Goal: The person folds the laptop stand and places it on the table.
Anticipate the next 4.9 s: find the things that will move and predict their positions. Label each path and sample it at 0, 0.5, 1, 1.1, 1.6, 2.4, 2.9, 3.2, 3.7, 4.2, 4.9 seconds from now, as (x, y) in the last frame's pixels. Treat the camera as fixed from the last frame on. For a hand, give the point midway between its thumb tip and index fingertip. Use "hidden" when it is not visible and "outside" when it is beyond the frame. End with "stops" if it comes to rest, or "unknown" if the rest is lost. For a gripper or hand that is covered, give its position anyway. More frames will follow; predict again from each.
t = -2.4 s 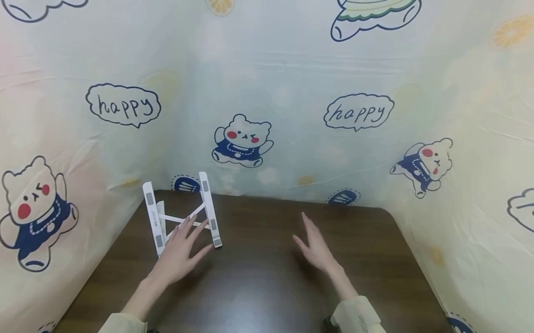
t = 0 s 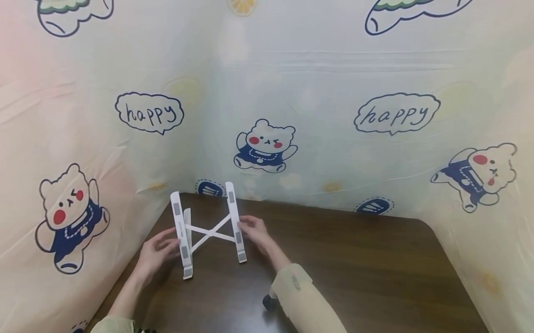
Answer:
white folding laptop stand: (211, 232) (220, 239) (228, 244) (230, 244) (241, 246) (263, 246) (274, 248) (278, 247) (278, 247) (278, 246) (281, 244)
left hand: (169, 235) (181, 237) (188, 238) (190, 238) (202, 240) (226, 236) (238, 235) (241, 236) (244, 235) (245, 235) (252, 236)
right hand: (230, 222) (240, 228) (248, 229) (250, 229) (261, 231) (285, 234) (296, 237) stops

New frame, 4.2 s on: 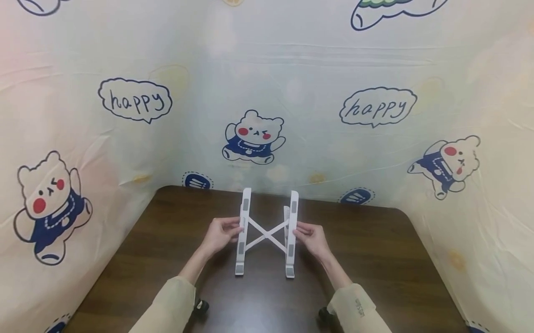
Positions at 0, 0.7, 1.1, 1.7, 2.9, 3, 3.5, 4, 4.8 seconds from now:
left hand: (234, 225) (240, 226) (244, 227) (255, 228) (257, 229) (257, 229) (257, 229) (252, 251) (255, 250)
right hand: (286, 228) (285, 228) (282, 228) (277, 230) (269, 230) (269, 230) (271, 230) (276, 203) (270, 201)

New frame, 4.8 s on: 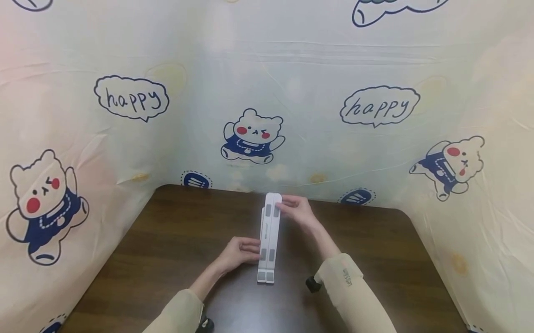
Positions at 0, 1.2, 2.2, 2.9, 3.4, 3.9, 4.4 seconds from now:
left hand: (254, 251) (255, 250) (253, 245) (253, 243) (253, 240) (242, 239) (236, 248)
right hand: (269, 201) (278, 206) (288, 214) (292, 221) (293, 222) (301, 215) (300, 212)

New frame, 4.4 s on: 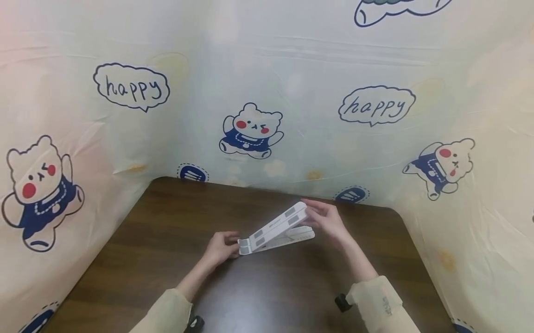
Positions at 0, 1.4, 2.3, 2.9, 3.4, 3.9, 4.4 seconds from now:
white folding laptop stand: (275, 230) (277, 240) (276, 243) stops
left hand: (232, 241) (234, 228) (240, 219) (245, 232) (246, 245) (250, 244) (252, 246)
right hand: (296, 207) (293, 226) (285, 232) (293, 235) (295, 269) (286, 279) (281, 281)

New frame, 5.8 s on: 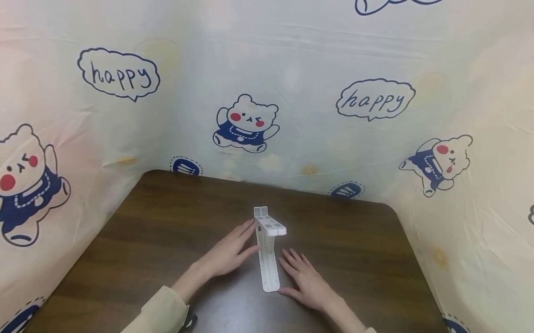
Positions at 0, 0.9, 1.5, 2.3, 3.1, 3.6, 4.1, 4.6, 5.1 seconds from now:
left hand: (251, 236) (248, 224) (249, 229) (251, 229) (252, 230) (253, 226) (254, 213) (253, 203) (246, 213)
right hand: (270, 275) (259, 277) (272, 236) (260, 229) (261, 232) (261, 227) (262, 215) (264, 205) (269, 212)

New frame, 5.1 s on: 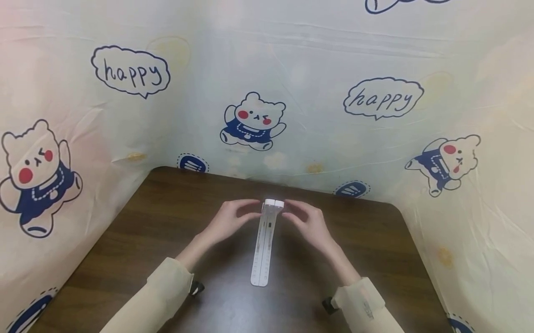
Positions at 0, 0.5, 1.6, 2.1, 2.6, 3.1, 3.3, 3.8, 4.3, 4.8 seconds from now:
left hand: (252, 210) (251, 228) (255, 228) (254, 219) (247, 209) (259, 204) (259, 207) (259, 213) (259, 203) (259, 204)
right hand: (275, 209) (267, 233) (264, 227) (267, 220) (271, 218) (275, 204) (271, 206) (269, 214) (270, 204) (270, 205)

